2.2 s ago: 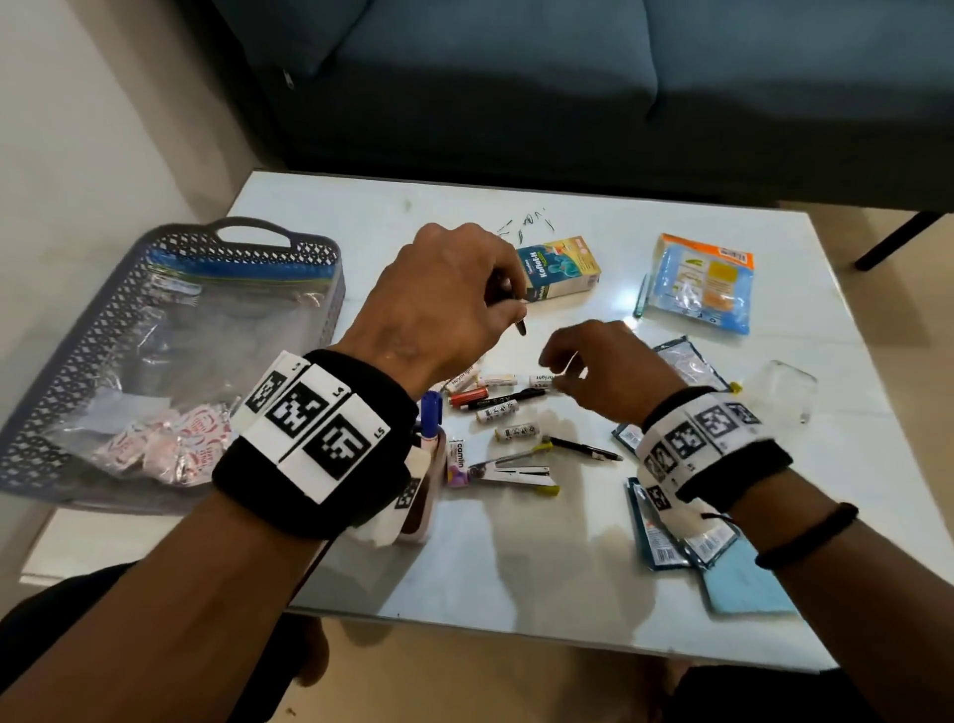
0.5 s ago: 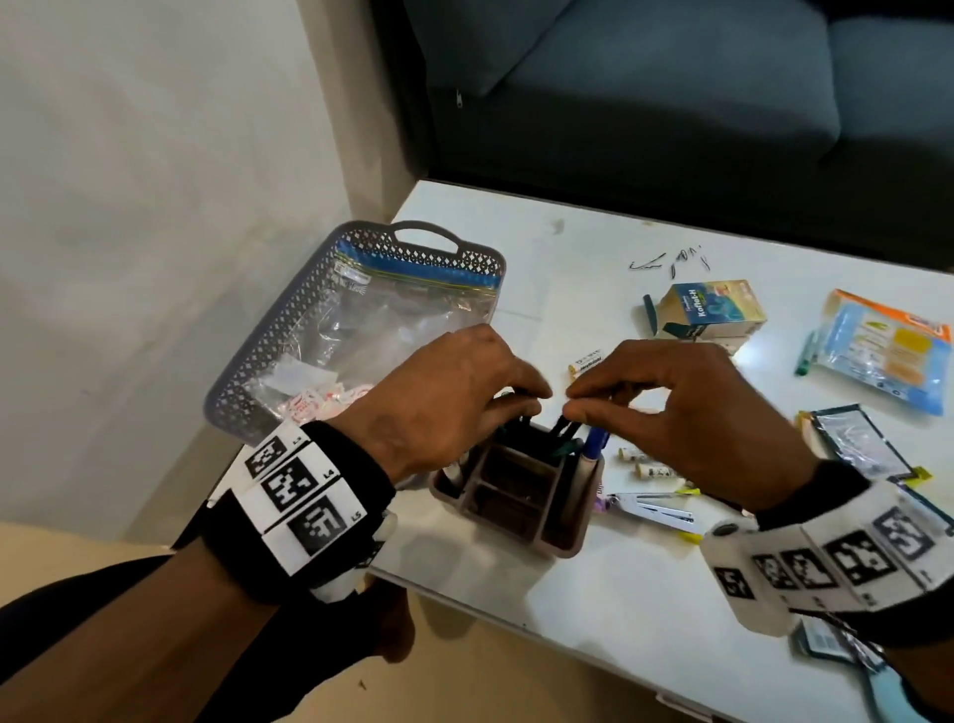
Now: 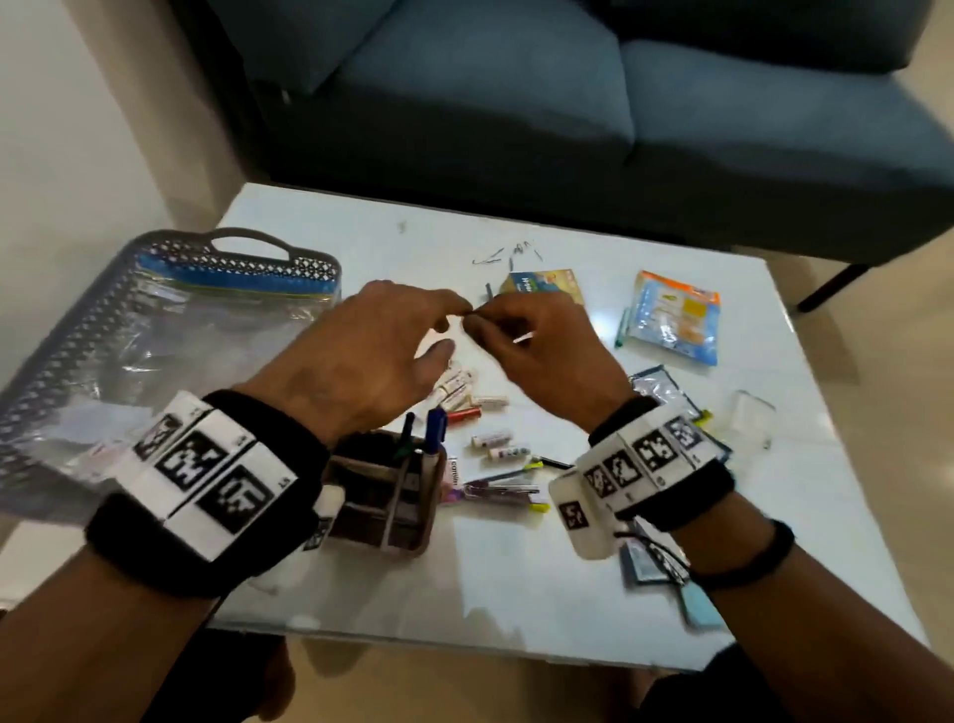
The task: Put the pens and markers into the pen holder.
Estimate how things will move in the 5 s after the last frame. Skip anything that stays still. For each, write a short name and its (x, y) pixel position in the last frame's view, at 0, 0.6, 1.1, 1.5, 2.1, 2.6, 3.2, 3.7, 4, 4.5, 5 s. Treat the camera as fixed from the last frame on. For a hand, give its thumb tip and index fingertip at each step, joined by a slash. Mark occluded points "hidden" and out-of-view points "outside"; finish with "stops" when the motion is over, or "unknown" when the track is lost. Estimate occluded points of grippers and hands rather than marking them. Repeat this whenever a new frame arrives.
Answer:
black pen: (556, 465) (553, 454) (551, 350) (580, 332) (647, 356) (585, 306) (493, 293) (365, 412) hidden hidden hidden
teal and silver lozenge sachet: hidden hidden (641, 451) (641, 451) (641, 451) (591, 438) (560, 433) stops
teal and silver lozenge sachet: hidden (714, 447) (714, 447) (714, 447) (695, 454) (649, 449) (598, 442) stops
left hand: (454, 339)/(476, 305) (522, 339)/(522, 328) (541, 355)/(544, 343) (591, 328)/(583, 298) (647, 338)/(630, 337) (584, 284)/(564, 280) (497, 269)/(485, 231) (392, 401)/(390, 374) (396, 420)/(390, 402) (384, 428)/(387, 405) (484, 331)/(492, 303)
right hand: (472, 322)/(471, 327) (566, 457)/(561, 449) (562, 358)/(568, 343) (608, 297)/(611, 286) (669, 482)/(674, 434) (592, 468)/(594, 466) (597, 386)/(605, 361) (519, 378)/(521, 356) (454, 435)/(459, 417) (443, 429)/(449, 418) (519, 507)/(509, 469)

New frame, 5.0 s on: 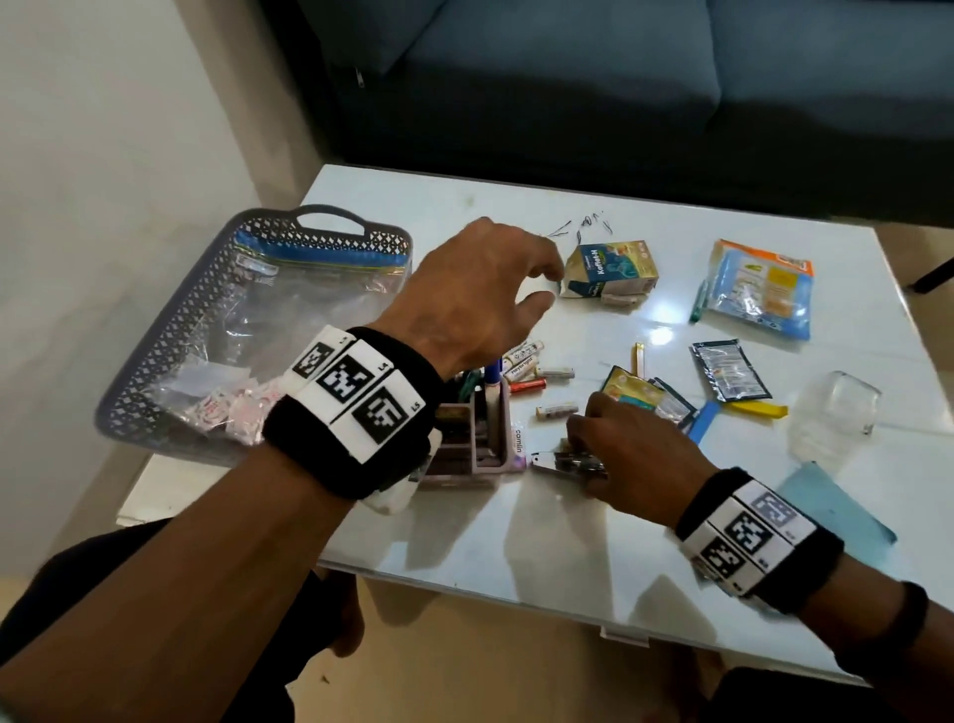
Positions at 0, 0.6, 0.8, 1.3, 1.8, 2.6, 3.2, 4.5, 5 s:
metal stapler with yellow tips: (566, 462) (667, 338) (621, 352) (449, 370) (431, 397) hidden hidden (424, 418) (424, 418)
small eraser in printed sleeve: (517, 450) (517, 450) (517, 450) (517, 450) (517, 450) (517, 450) (517, 450) (533, 336) (412, 457)
left hand: (554, 294)/(562, 267) (680, 373)/(675, 333) (647, 347)/(645, 306) (448, 373)/(475, 312) (434, 396)/(429, 381) (437, 427)/(450, 422) (549, 328)/(581, 323) (453, 417)/(463, 311) (413, 354)/(431, 315)
right hand: (581, 476)/(572, 439) (664, 333)/(696, 319) (658, 336)/(669, 315) (466, 364)/(475, 335) (432, 411)/(440, 395) (464, 440)/(449, 424) (663, 336)/(659, 329) (560, 327)/(529, 321) (407, 466)/(418, 431)

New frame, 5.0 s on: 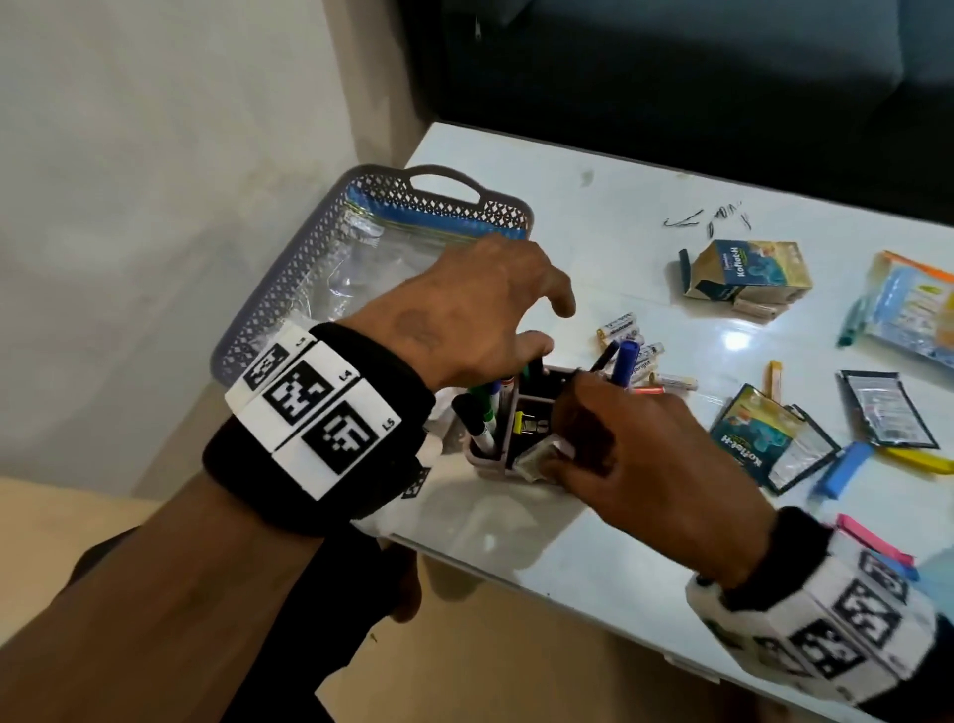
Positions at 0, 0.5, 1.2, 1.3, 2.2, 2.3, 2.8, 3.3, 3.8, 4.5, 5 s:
thin orange tube: (774, 380) (774, 380) (774, 380) (774, 380) (756, 361) (770, 365) (789, 302) (808, 317) (812, 279) (912, 610) (808, 530)
thin green tube: (851, 322) (851, 322) (851, 322) (851, 322) (851, 322) (851, 322) (845, 320) (838, 317) (875, 292) (797, 250) (752, 371)
left hand: (553, 344)/(575, 302) (626, 271)/(631, 259) (766, 250)/(755, 242) (788, 265)/(782, 256) (785, 437)/(785, 393) (779, 376)/(802, 296) (793, 288)/(791, 291) (797, 267)/(811, 259) (768, 288)/(776, 240) outside/(942, 687) (847, 522)/(863, 436)
right hand: (536, 468)/(552, 431) (533, 472)/(521, 459) (594, 479)/(572, 456) (642, 464)/(628, 454) (758, 367)/(769, 360) (763, 338)/(779, 336) (839, 318)/(845, 307) (875, 339)/(881, 330) outside unknown

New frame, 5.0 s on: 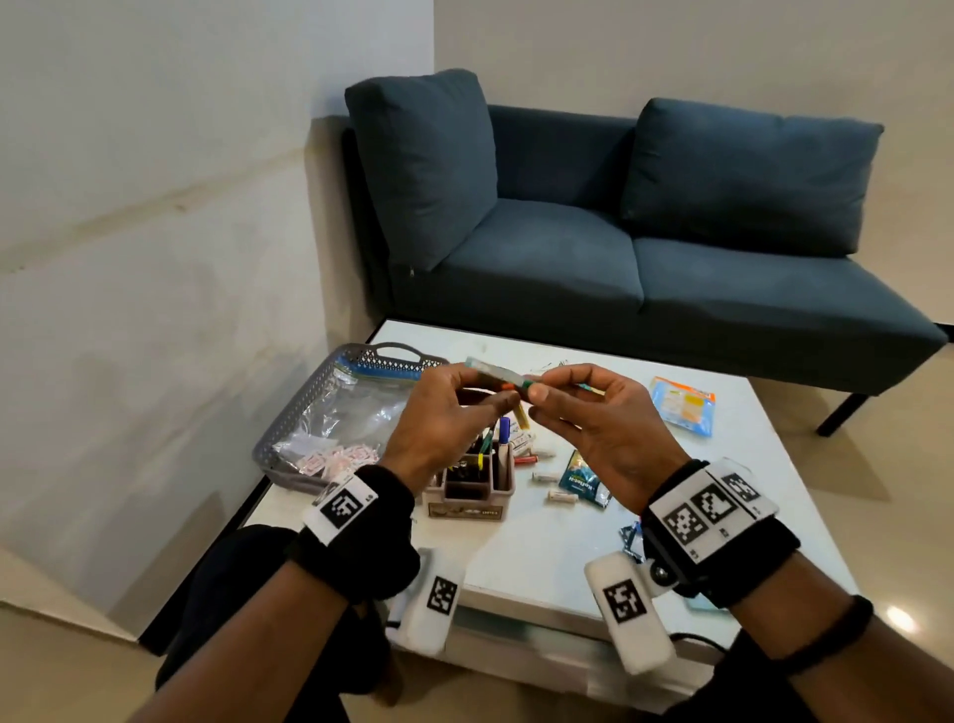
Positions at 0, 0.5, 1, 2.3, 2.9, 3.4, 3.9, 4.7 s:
thin green tube: (498, 373) (494, 460) hidden hidden hidden hidden hidden hidden
left hand: (512, 393)/(517, 380) (466, 445)/(469, 435) (445, 473)/(452, 466) (478, 472)/(476, 466) (516, 569)/(507, 554) (539, 549)/(533, 531) (561, 517)/(562, 505) (447, 403)/(432, 437)
right hand: (540, 397)/(541, 382) (511, 451)/(508, 447) (474, 475)/(469, 474) (509, 474)/(499, 477) (545, 545)/(538, 543) (552, 535)/(544, 530) (558, 486)/(556, 477) (504, 493)/(505, 444)

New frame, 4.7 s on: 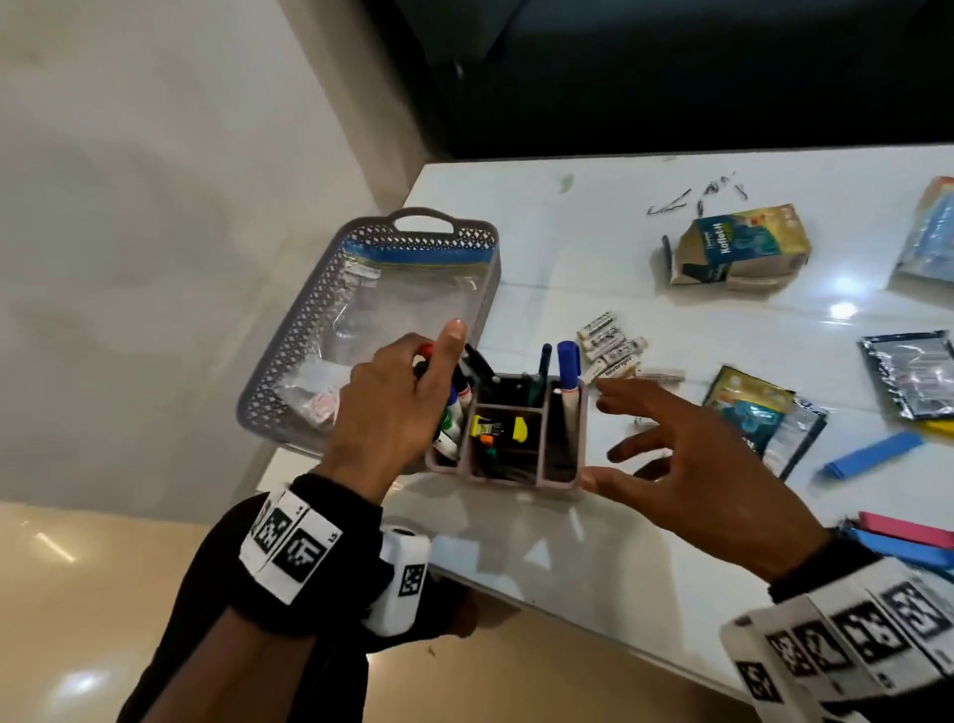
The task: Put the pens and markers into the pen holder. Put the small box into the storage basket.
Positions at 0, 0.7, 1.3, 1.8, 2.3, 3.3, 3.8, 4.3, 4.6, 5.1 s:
pink compartment pen holder: (507, 440) (507, 440) (507, 440) (583, 456) (455, 295) (383, 252) stops
left hand: (466, 314)/(458, 366) (481, 309)/(481, 374) (465, 319)/(461, 407) (465, 399)/(501, 403) (300, 238)/(347, 235) (329, 299)/(324, 267) (401, 410)/(408, 390) (720, 492)/(712, 456) (745, 453)/(734, 417) (724, 333)/(704, 306)
right hand: (582, 487)/(593, 379) (620, 501)/(623, 399) (647, 442)/(667, 417) (684, 471)/(655, 482) (499, 238)/(512, 278) (408, 233)/(424, 254) (465, 427)/(463, 411) (750, 495)/(763, 486) outside (803, 250)/(770, 176)

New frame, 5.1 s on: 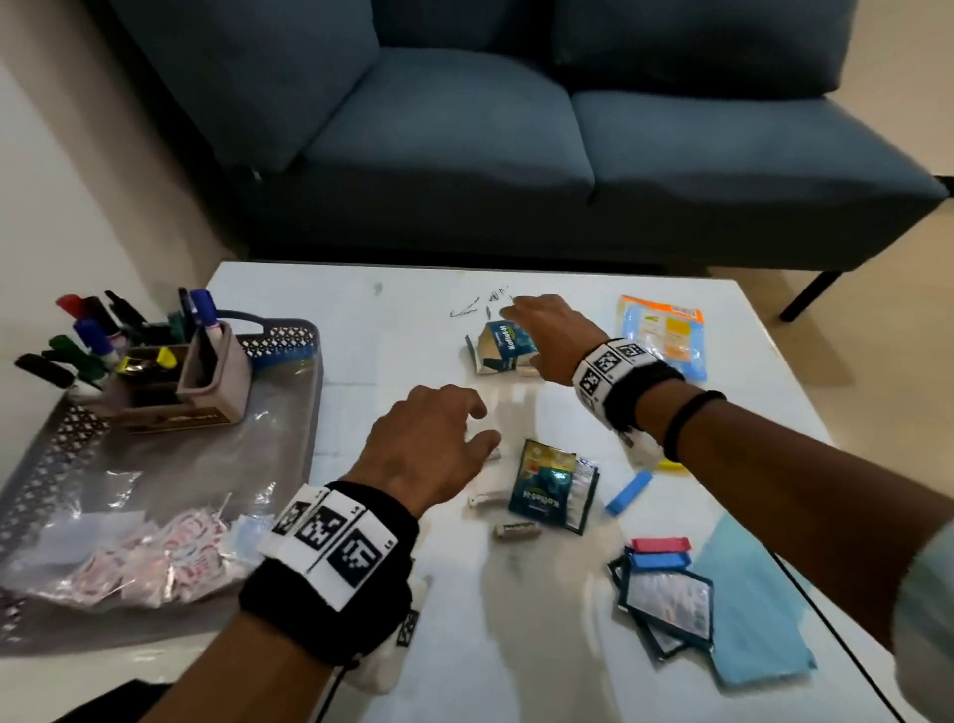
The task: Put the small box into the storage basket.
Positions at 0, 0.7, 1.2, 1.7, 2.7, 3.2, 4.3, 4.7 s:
small teal and yellow Koflet box: (504, 344) (516, 360) (527, 380) (472, 398) (448, 368) (461, 386) (478, 399) (494, 405)
teal and silver lozenge sachet: (543, 482) (543, 482) (543, 482) (543, 482) (549, 361) (511, 361) (493, 360) (509, 386)
left hand: (497, 429)/(482, 408) (485, 397)/(467, 355) (518, 387)/(513, 337) (465, 431)/(451, 384) (438, 408)/(416, 359) (448, 421)/(444, 371) (470, 426)/(461, 371) (475, 438)/(468, 393)
right hand: (539, 357)/(508, 307) (532, 385)/(521, 323) (491, 435)/(566, 311) (538, 417)/(552, 387) (560, 330)/(551, 329) (520, 375)/(536, 345) (526, 365)/(511, 352) (554, 402)/(515, 376)

